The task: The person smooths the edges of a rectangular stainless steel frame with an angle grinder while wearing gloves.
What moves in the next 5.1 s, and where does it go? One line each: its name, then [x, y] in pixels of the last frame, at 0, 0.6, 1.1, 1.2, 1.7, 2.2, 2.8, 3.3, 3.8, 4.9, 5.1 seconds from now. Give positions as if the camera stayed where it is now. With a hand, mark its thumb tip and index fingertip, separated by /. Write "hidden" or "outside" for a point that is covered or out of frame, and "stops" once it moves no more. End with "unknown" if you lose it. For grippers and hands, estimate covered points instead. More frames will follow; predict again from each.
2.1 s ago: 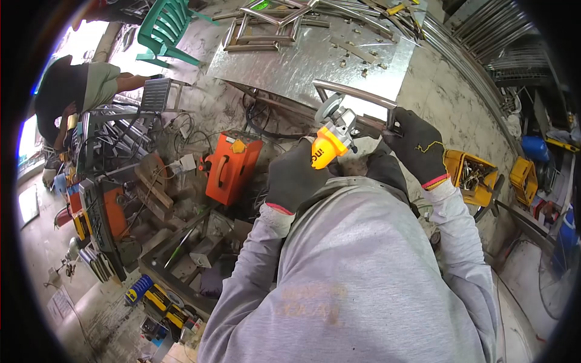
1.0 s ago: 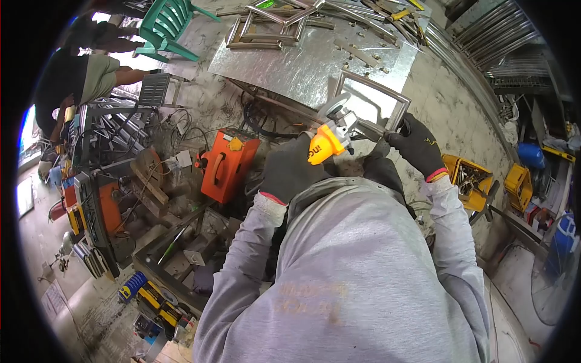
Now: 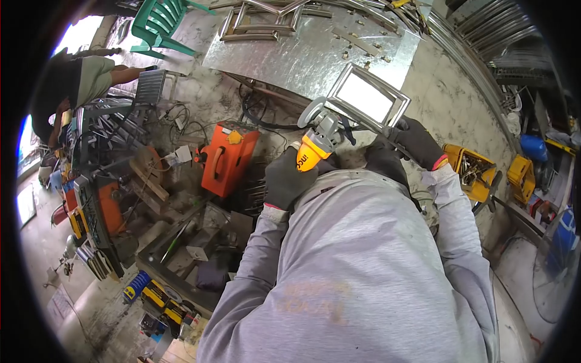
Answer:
yellow angle grinder: [318, 141] [317, 141] [319, 142] [317, 142] [318, 141] [319, 141] [320, 138] [321, 138] [319, 142] [285, 154] [279, 153]
left hand: [314, 166]/[301, 153] [314, 166]/[301, 149] [315, 166]/[303, 146] [316, 166]/[303, 145] [316, 167]/[303, 146] [315, 166]/[303, 144] [310, 163]/[301, 142] [310, 166]/[302, 141] [317, 168]/[302, 150] [300, 179]/[284, 164] [297, 178]/[281, 165]
right hand: [384, 129]/[387, 132] [380, 130]/[388, 138] [380, 129]/[389, 141] [382, 128]/[388, 137] [382, 131]/[388, 129] [382, 133]/[393, 126] [383, 135]/[393, 121] [383, 135]/[391, 125] [383, 133]/[387, 127] [385, 140]/[399, 131] [394, 135]/[402, 127]

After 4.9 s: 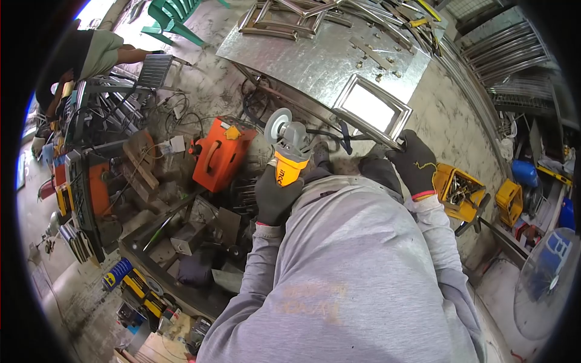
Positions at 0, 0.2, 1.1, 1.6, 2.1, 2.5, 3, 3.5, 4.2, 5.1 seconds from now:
yellow angle grinder: [289, 153] [284, 152] [294, 148] [328, 144] [330, 141] [334, 139] [338, 129] [339, 135] [356, 115] [348, 130]
rectangular stainless steel tube frame: [372, 111] [372, 113] [355, 121] [347, 134] [346, 132] [346, 132] [347, 134] [349, 131] [329, 125] [333, 126]
left hand: [301, 179]/[286, 163] [298, 178]/[284, 163] [305, 178]/[291, 163] [333, 176]/[321, 151] [334, 171]/[319, 146] [336, 169]/[322, 144] [339, 160]/[323, 136] [342, 165]/[327, 142] [344, 149]/[332, 127] [349, 161]/[335, 140]
right hand: [387, 151]/[401, 144] [398, 147]/[406, 140] [386, 138]/[386, 149] [365, 160]/[361, 160] [362, 160]/[357, 165] [361, 162]/[356, 163] [363, 162]/[359, 161] [364, 160]/[359, 161] [360, 162]/[356, 162] [363, 157]/[357, 160]

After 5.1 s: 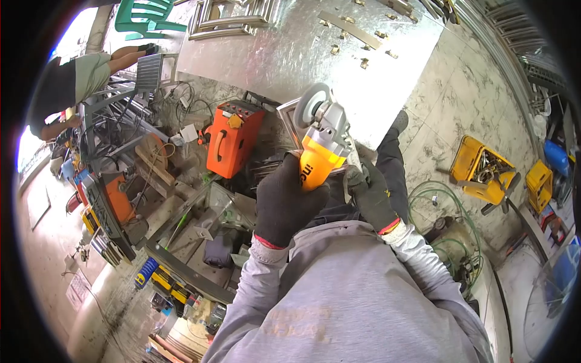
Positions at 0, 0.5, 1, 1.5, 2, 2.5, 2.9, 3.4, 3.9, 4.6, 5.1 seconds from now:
yellow angle grinder: [323, 143] [268, 152] [248, 181] [291, 160] [304, 156] [304, 156] [298, 157] [294, 157] [294, 155] [288, 157] [280, 165]
rectangular stainless steel tube frame: [314, 130] [336, 131] [358, 131] [341, 124] [340, 124] [339, 127] [336, 130] [335, 130] [335, 131] [332, 134] [328, 136]
left hand: [323, 184]/[307, 158] [287, 202]/[274, 170] [270, 217]/[255, 197] [297, 194]/[274, 168] [310, 192]/[285, 160] [311, 192]/[286, 159] [303, 190]/[283, 163] [296, 194]/[276, 163] [292, 190]/[273, 162] [290, 193]/[272, 164] [281, 200]/[261, 172]
right hand: [350, 168]/[347, 167] [369, 166]/[367, 167] [401, 185]/[403, 153] [381, 172]/[387, 144] [368, 174]/[377, 147] [363, 178]/[371, 149] [359, 179]/[368, 151] [356, 178]/[365, 151] [357, 178]/[367, 152] [355, 181]/[363, 155] [356, 183]/[359, 154]

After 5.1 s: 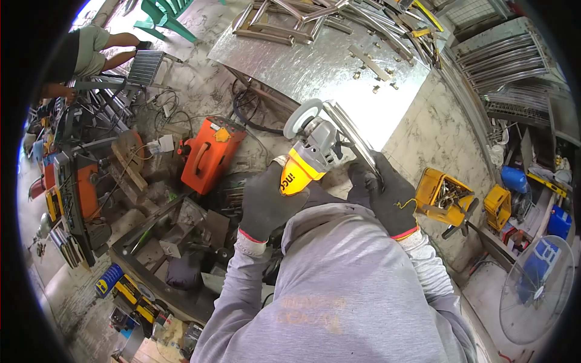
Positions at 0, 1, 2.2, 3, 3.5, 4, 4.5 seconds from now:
yellow angle grinder: [308, 156] [303, 157] [295, 158] [293, 161] [294, 160] [283, 162] [291, 159]
left hand: [303, 189]/[289, 161] [294, 190]/[284, 161] [284, 193]/[272, 164] [274, 195]/[269, 163] [274, 195]/[270, 163] [274, 197]/[262, 164] [280, 194]/[272, 162]
right hand: [369, 177]/[374, 152] [365, 178]/[371, 156] [360, 178]/[366, 158] [354, 183]/[360, 163] [352, 184]/[356, 162] [354, 182]/[359, 161] [356, 181]/[360, 161]

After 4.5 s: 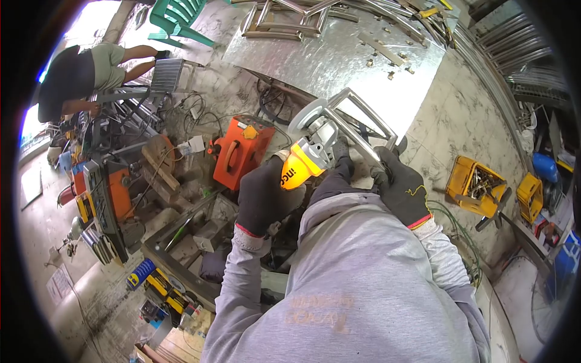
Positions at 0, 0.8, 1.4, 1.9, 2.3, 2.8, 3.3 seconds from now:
yellow angle grinder: [309, 152] [312, 150] [314, 139] [331, 139] [335, 135] [342, 131] [311, 137]
rectangular stainless steel tube frame: [360, 126] [360, 124] [360, 120] [368, 119] [371, 115] [373, 111] [365, 111]
left hand: [299, 187]/[290, 155] [305, 186]/[293, 154] [312, 172]/[296, 150] [329, 168]/[310, 144] [335, 166]/[315, 139] [340, 163]/[325, 136] [323, 169]/[308, 147]
right hand: [377, 171]/[380, 150] [379, 168]/[383, 148] [390, 157]/[391, 142] [394, 150]/[392, 134] [401, 148]/[398, 137] [408, 139]/[400, 134] [405, 140]/[403, 132]

